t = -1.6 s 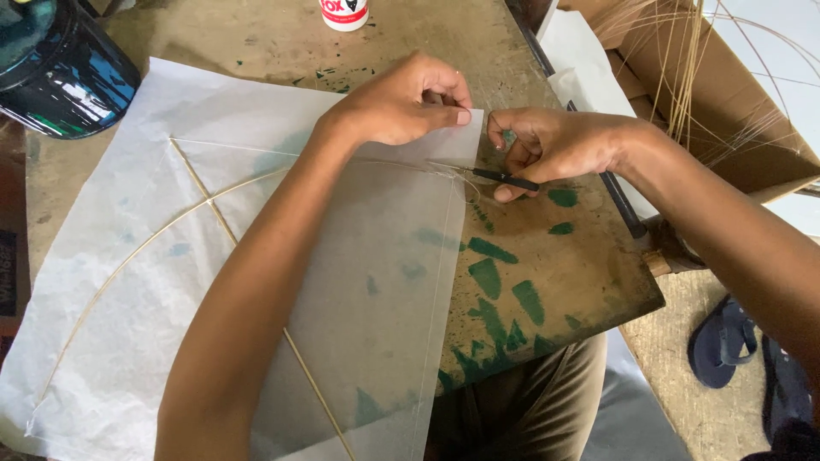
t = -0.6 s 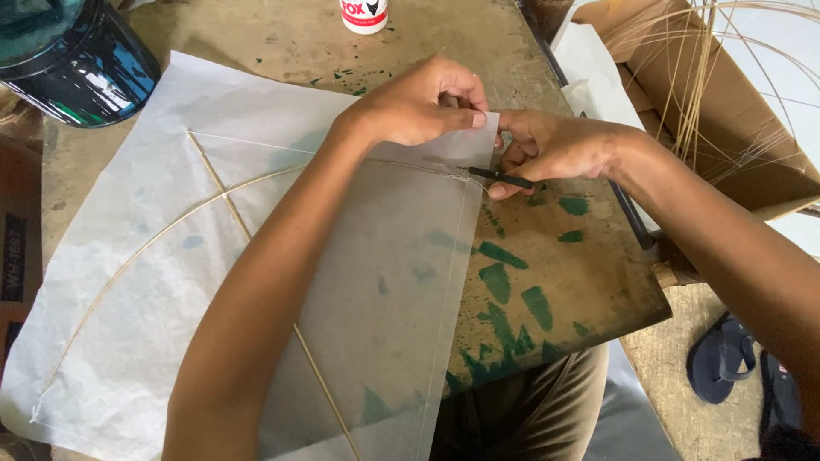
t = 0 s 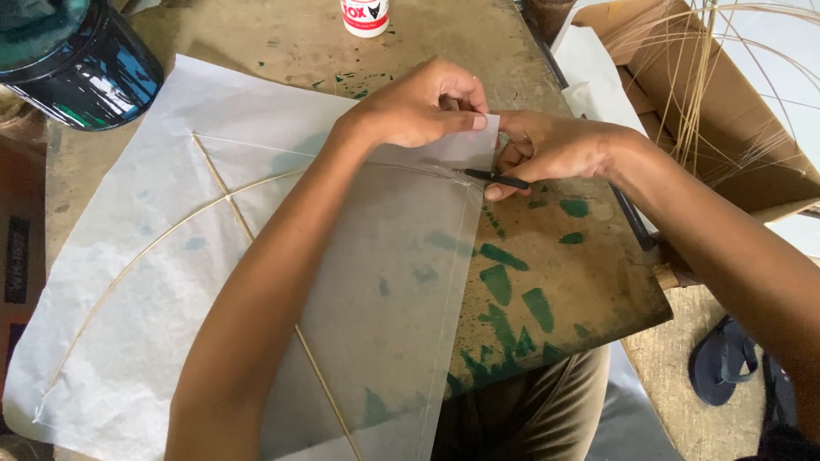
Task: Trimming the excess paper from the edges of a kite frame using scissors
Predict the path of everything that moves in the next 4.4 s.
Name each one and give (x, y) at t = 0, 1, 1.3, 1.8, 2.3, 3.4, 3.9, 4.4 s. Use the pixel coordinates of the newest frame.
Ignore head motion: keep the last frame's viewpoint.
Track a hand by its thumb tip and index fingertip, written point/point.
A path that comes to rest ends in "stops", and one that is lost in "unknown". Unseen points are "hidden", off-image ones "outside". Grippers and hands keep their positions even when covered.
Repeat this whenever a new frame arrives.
black-handled scissors: (474, 173) (465, 171) (463, 169) (457, 169) (452, 166) (449, 163) (446, 164) (438, 164)
left hand: (485, 120)/(482, 128) (485, 119)/(480, 129) (485, 119)/(480, 127) (485, 117)/(483, 128) (485, 117)/(483, 125) (421, 112)/(425, 119) stops
right hand: (487, 198)/(452, 150) (479, 197)/(466, 162) (473, 195)/(453, 162) (470, 194)/(445, 154) (465, 190)/(461, 163) (462, 189)/(437, 155) (458, 190)/(433, 146) (452, 190)/(436, 127)

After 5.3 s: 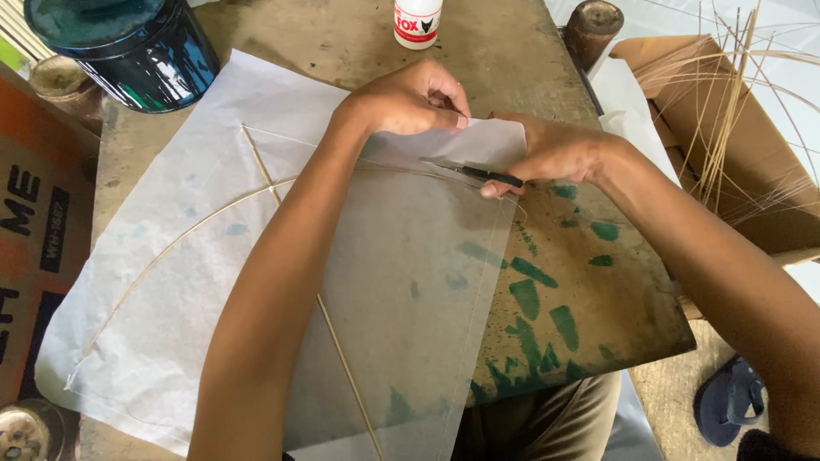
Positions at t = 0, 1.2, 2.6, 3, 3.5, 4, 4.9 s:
black-handled scissors: (470, 172) (465, 171) (451, 168) (444, 166) (438, 164) stops
long white paper offcut: (484, 143) (476, 141) (466, 140) (463, 138) (458, 137) (448, 132) (446, 127)
left hand: (464, 123)/(465, 130) (464, 123)/(466, 129) (462, 120)/(466, 125) (460, 119)/(466, 126) (455, 117)/(463, 121) (426, 100)/(396, 90) (373, 100)/(381, 111)
right hand: (483, 196)/(470, 159) (479, 196)/(467, 152) (461, 194)/(442, 150) (451, 193)/(436, 161) (446, 191)/(442, 162) (449, 194)/(451, 164) (448, 190)/(445, 158)

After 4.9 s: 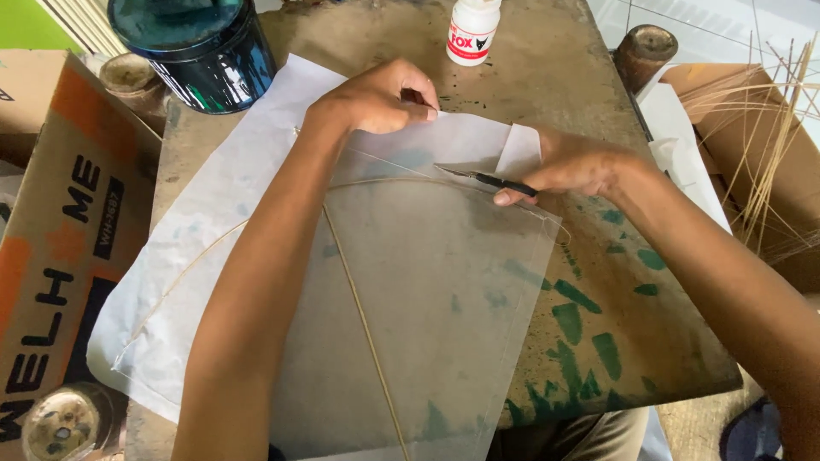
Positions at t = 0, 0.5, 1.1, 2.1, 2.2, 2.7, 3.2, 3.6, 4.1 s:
black-handled scissors: (484, 178) (473, 175) (463, 168) (459, 171) (457, 171) (446, 164) (444, 166) (441, 165) (434, 161)
long white paper offcut: (493, 145) (484, 142) (471, 133) (469, 137) (470, 137) (460, 129) (460, 132) (458, 131) (451, 127)
right hand: (494, 207)/(492, 176) (482, 204)/(469, 172) (466, 190)/(503, 186) (466, 198)/(453, 156) (462, 199)/(486, 185) (445, 187)/(480, 180) (452, 195)/(456, 173) (444, 188)/(467, 180) (437, 185)/(463, 174)

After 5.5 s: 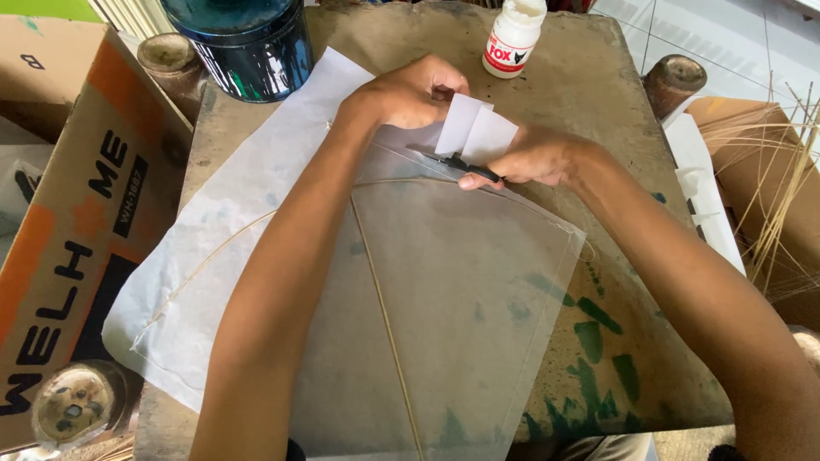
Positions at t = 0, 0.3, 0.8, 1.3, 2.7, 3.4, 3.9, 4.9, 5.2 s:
black-handled scissors: (456, 163) (455, 162) (448, 161) (445, 159) (433, 154) (424, 150) (417, 147) (406, 144) (405, 143)
long white paper offcut: (473, 129) (471, 128) (466, 127) (464, 126) (452, 121) (446, 115) (446, 112) (440, 106) (425, 105)
left hand: (450, 110)/(457, 122) (451, 109)/(456, 121) (453, 109)/(461, 120) (425, 99)/(424, 109) (427, 97)/(425, 108) (425, 96)/(425, 106) (422, 95)/(425, 107) (423, 87)/(416, 105) (384, 82)/(405, 90)
right hand: (460, 193)/(483, 173) (457, 187)/(473, 173) (448, 188)/(478, 173) (447, 181)/(491, 177) (434, 177)/(476, 176) (424, 172)/(446, 158) (416, 168)/(446, 164) (403, 170)/(446, 162) (407, 167)/(429, 148)

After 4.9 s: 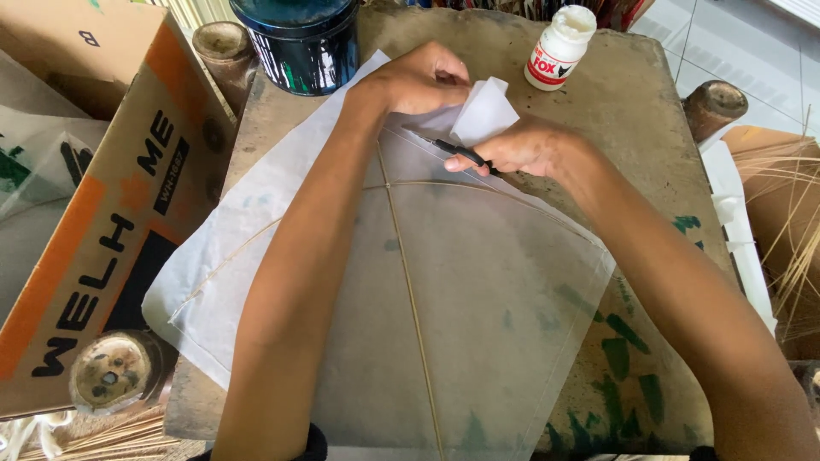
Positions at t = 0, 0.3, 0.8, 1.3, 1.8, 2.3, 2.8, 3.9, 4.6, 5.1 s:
black-handled scissors: (447, 147) (446, 146) (443, 141) (438, 139) (432, 136) (426, 133) (424, 134) (530, 109) (440, 143) (424, 126)
long white paper offcut: (483, 113) (466, 111) (456, 107) (447, 102) (433, 99) (423, 99) (417, 98) (455, 116) (524, 100) (524, 100)
left hand: (468, 93)/(459, 110) (429, 85)/(448, 94) (434, 90)/(445, 94) (422, 95)/(437, 96) (431, 94)/(442, 90) (431, 89)/(442, 89) (429, 88)/(441, 89) (433, 87)/(444, 80) (401, 61)/(430, 72) (427, 66)/(435, 62)
right hand: (442, 172)/(485, 168) (446, 170)/(469, 153) (442, 160)/(460, 155) (437, 161)/(463, 155) (430, 156)/(438, 143) (420, 153)/(444, 147) (418, 155)/(431, 137) (543, 115)/(521, 113) (432, 160)/(459, 137) (423, 140)/(450, 117)

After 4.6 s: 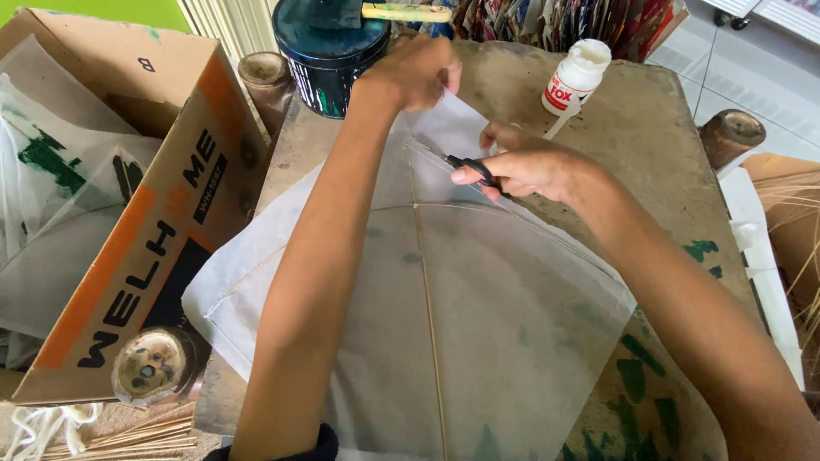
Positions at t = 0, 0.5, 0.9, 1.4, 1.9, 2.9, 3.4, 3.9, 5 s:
black-handled scissors: (457, 163) (442, 146) (434, 141) (431, 145) (425, 138) (414, 136) (527, 156) (711, 94) outside
white paper kite with bamboo frame: (428, 301) (428, 301) (428, 300) (428, 301) (427, 301) (429, 302) (436, 320) stops
small white paper offcut: (451, 124) (445, 115) (440, 111) (438, 112) (434, 111) (425, 110) (477, 103) (592, 131) (815, 180)
left hand: (422, 87)/(449, 98) (446, 92)/(454, 88) (447, 92)/(455, 87) (445, 93)/(453, 87) (447, 92)/(454, 87) (450, 87)/(458, 85) (465, 83)/(472, 86) (633, 100)/(652, 97) (739, 145)/(768, 158)
right hand: (450, 178)/(476, 157) (441, 159)/(467, 139) (430, 155)/(459, 133) (433, 164)/(456, 137) (422, 154)/(453, 132) (405, 156)/(435, 129) (534, 187)/(511, 149) (776, 86)/(644, 109) outside/(818, 190)

